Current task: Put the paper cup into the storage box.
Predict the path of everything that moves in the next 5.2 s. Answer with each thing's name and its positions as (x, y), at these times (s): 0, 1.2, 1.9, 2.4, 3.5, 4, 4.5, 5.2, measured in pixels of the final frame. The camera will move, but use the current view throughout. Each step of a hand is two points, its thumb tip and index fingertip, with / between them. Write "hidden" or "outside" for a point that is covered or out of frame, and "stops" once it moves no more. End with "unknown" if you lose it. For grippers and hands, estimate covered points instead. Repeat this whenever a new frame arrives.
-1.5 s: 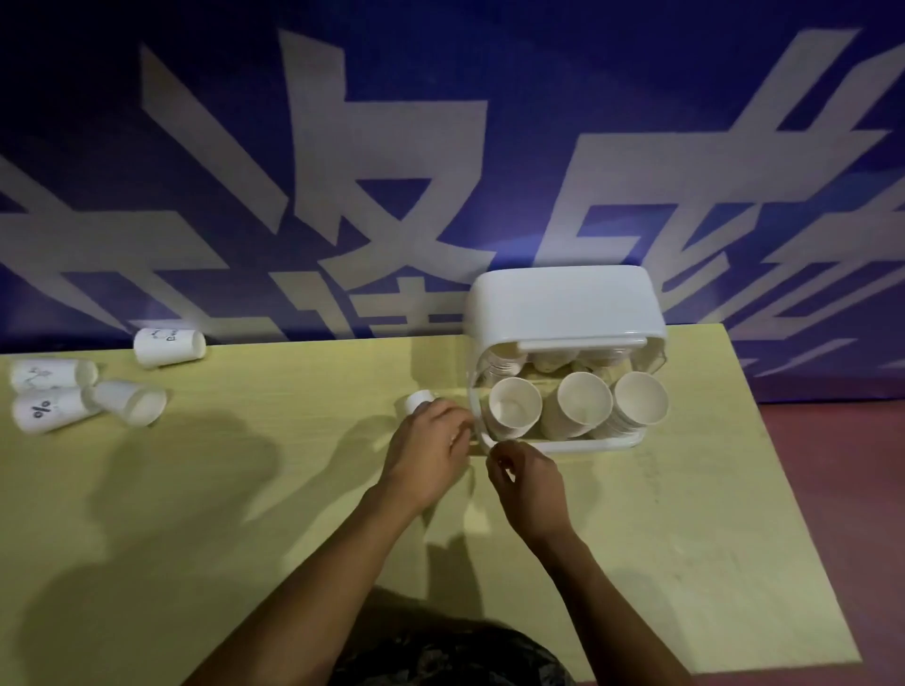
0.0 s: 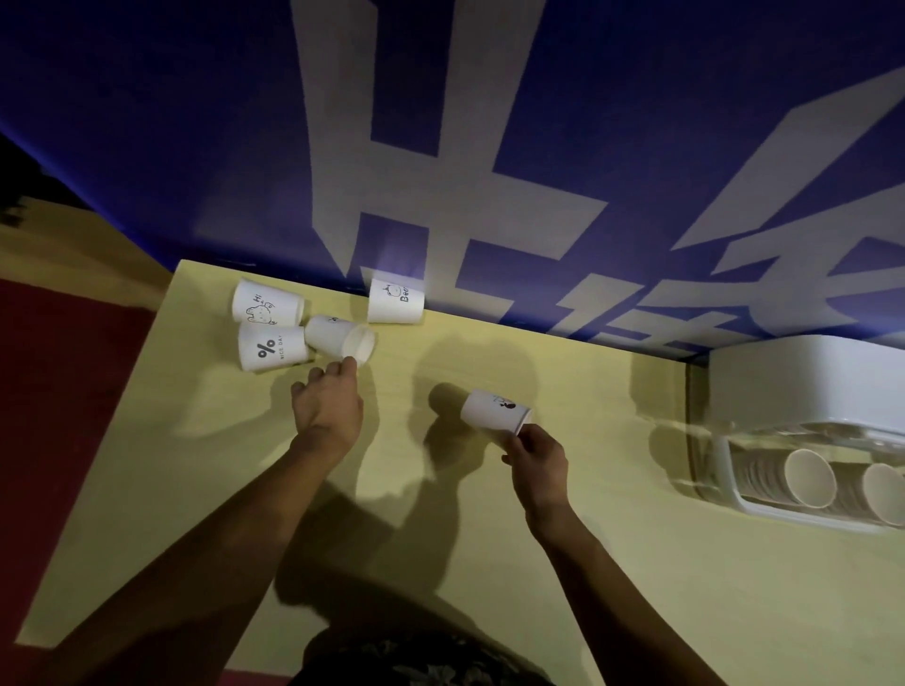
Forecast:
white paper cup with dark logo: (495, 413) (805, 534) (870, 512) outside hidden hidden hidden hidden
white printed paper cup: (339, 339) (630, 452) (789, 498) (880, 483) (815, 481) stops
white paper cup with percent sign: (273, 347) (273, 347) (273, 347) (273, 347) (273, 347) (273, 347) (274, 344) (315, 360)
white paper cup with cartoon and lettering: (396, 300) (396, 300) (396, 300) (396, 300) (396, 300) (396, 300) (382, 292) (422, 325)
left hand: (348, 395)/(346, 367) (666, 489)/(665, 486) (849, 546)/(845, 535) outside (545, 481)/(528, 454) (303, 392)/(292, 378) (257, 347)/(241, 346) (317, 369)/(318, 364)
right hand: (506, 438)/(500, 442) (768, 530)/(765, 530) (814, 528)/(820, 537) (873, 535)/(862, 532) (638, 504)/(629, 487) (456, 410)/(452, 394) (388, 329)/(371, 283) (422, 340)/(427, 331)

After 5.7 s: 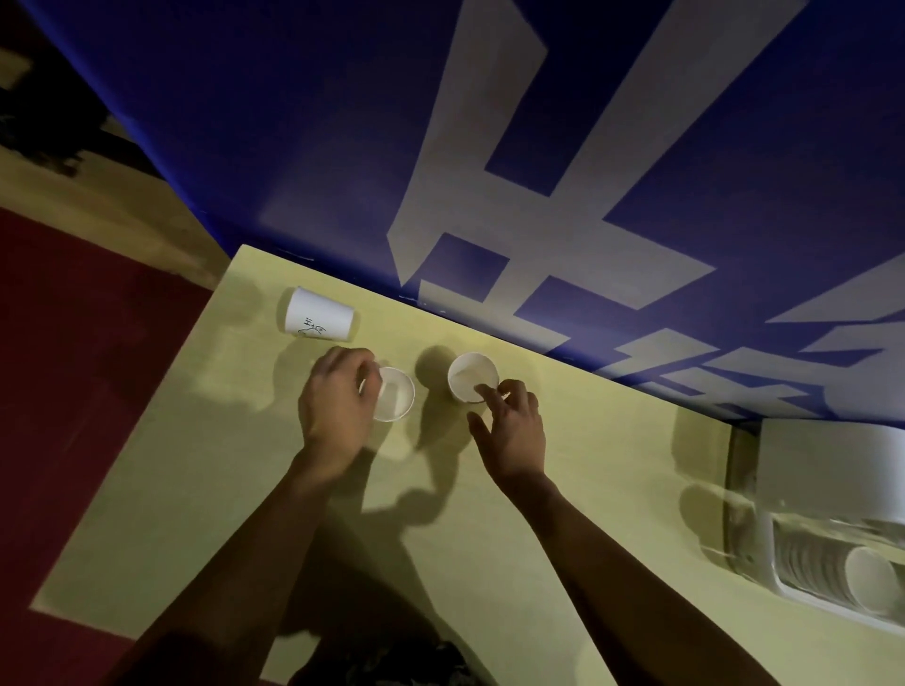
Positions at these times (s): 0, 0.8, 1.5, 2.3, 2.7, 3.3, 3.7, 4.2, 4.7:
white paper cup with percent sign: (390, 393) (390, 393) (399, 405) (740, 562) (899, 644) outside outside outside outside
white paper cup with line drawing: (318, 315) (341, 323) (397, 390) (725, 532) (883, 618) outside outside outside outside
white paper cup with cartoon and lettering: (472, 378) (471, 376) (506, 431) (850, 585) outside (876, 580) hidden hidden hidden
left hand: (370, 367)/(370, 359) (348, 345)/(349, 324) (409, 417)/(408, 423) (739, 574)/(731, 558) (895, 663)/(879, 639) outside outside outside/(896, 588) (900, 612)/(903, 622)
right hand: (471, 418)/(480, 390) (471, 406)/(472, 398) (505, 456)/(503, 449) (883, 650)/(876, 638) outside outside outside outside outside

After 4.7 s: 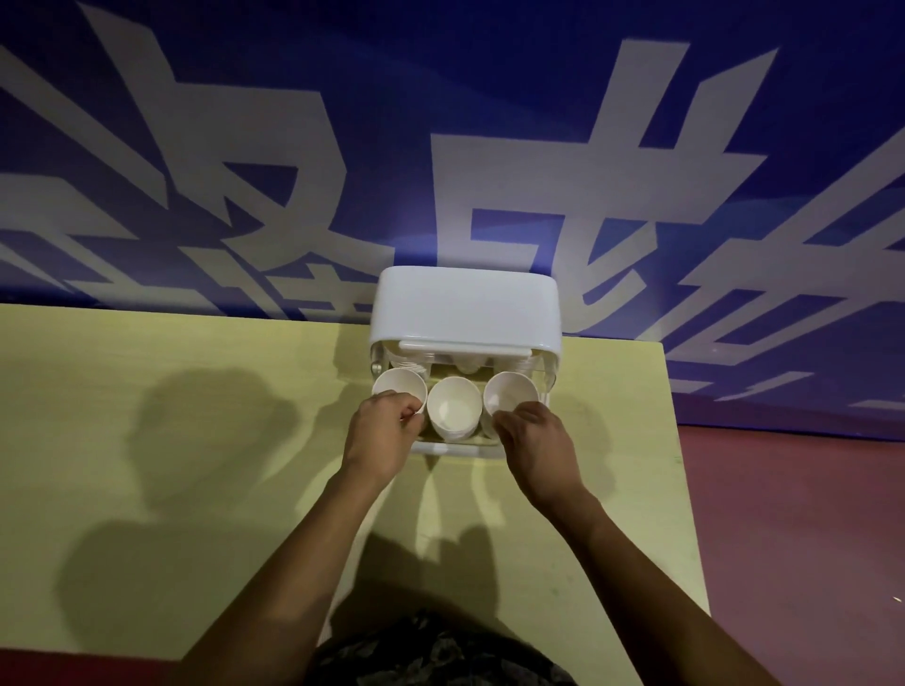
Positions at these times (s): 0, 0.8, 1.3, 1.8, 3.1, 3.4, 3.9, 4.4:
white paper cup with percent sign: (400, 393) (402, 394) (410, 380) stops
stack of white paper cups: (454, 407) (454, 407) (454, 407) (463, 378) stops
clear storage box lid with white handle: (464, 351) (464, 351) (464, 351) (464, 351) (460, 397) (464, 392) (460, 405) (461, 406)
left hand: (415, 417)/(417, 425) (400, 407)/(402, 406) (403, 391)/(400, 383) (404, 386)/(406, 377) (412, 414)/(411, 399) (407, 413)/(409, 392) (407, 447)/(412, 425) (410, 456)/(415, 442)
right hand: (507, 429)/(507, 441) (519, 411)/(520, 405) (486, 410)/(498, 419) (458, 388)/(459, 386) (508, 426)/(510, 401) (526, 417)/(523, 401) (517, 449)/(516, 446) (510, 465)/(500, 456)

